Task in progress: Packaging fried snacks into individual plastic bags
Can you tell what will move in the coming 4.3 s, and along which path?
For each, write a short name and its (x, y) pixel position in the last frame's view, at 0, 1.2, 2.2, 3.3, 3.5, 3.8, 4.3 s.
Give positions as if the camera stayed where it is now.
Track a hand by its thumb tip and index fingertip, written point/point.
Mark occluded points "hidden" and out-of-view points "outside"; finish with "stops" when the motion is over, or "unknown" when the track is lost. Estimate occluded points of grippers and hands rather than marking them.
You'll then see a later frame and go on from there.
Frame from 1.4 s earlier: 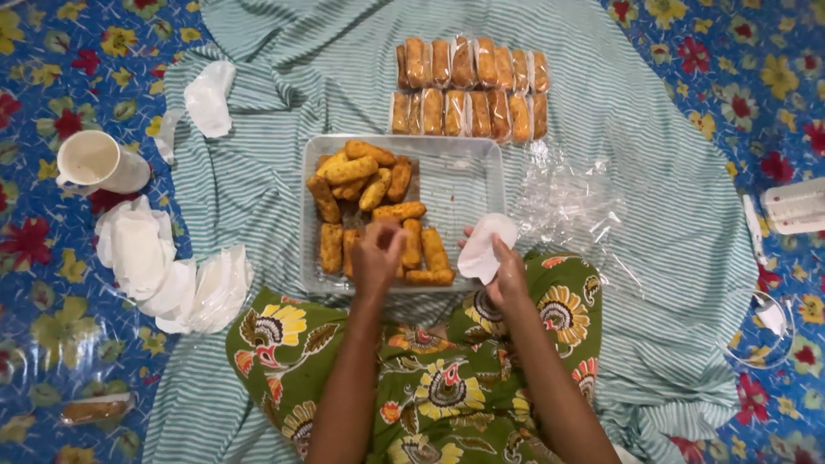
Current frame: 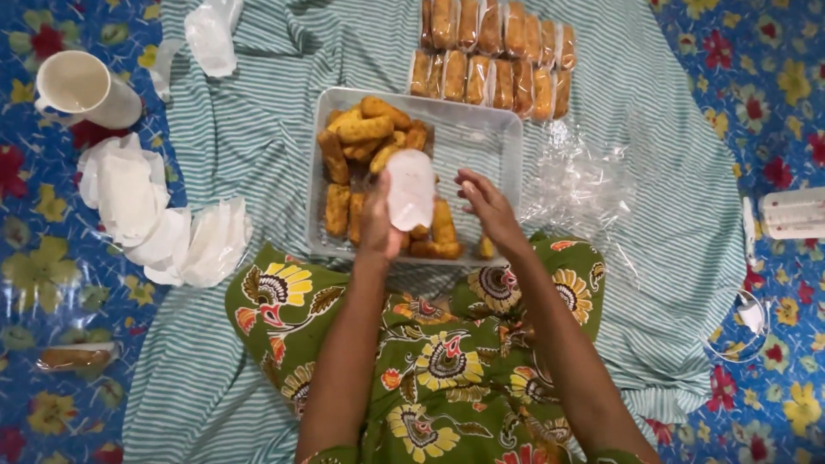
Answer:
white oval paper liner: (410, 189) (365, 177) (376, 169) (386, 186) (386, 180) (387, 176) (421, 206)
golden fried snack roll: (486, 246) (494, 256) (464, 186) (403, 180) (399, 180) (398, 182) (406, 206)
left hand: (387, 170)/(401, 165) (323, 172)/(347, 151) (331, 166)/(358, 149) (352, 172)/(384, 163) (359, 175)/(389, 169) (367, 178)/(391, 169) (384, 180)/(412, 171)
right hand: (464, 183)/(460, 168) (496, 230)/(502, 217) (464, 204)/(473, 162) (398, 199)/(406, 149) (391, 197)/(404, 150) (389, 198)/(405, 152) (440, 190)/(450, 163)

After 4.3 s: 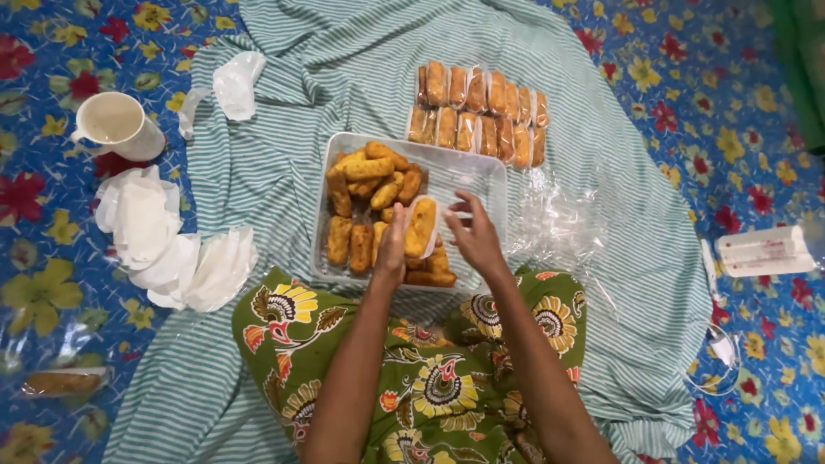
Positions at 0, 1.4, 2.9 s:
white oval paper liner: (431, 229) (466, 237) (418, 231)
golden fried snack roll: (419, 227) (449, 238) (409, 226)
left hand: (399, 204)/(422, 200) (444, 258)/(447, 227) (394, 228)/(400, 223)
right hand: (447, 217)/(455, 194) (457, 250)/(461, 220) (500, 256)/(495, 237)

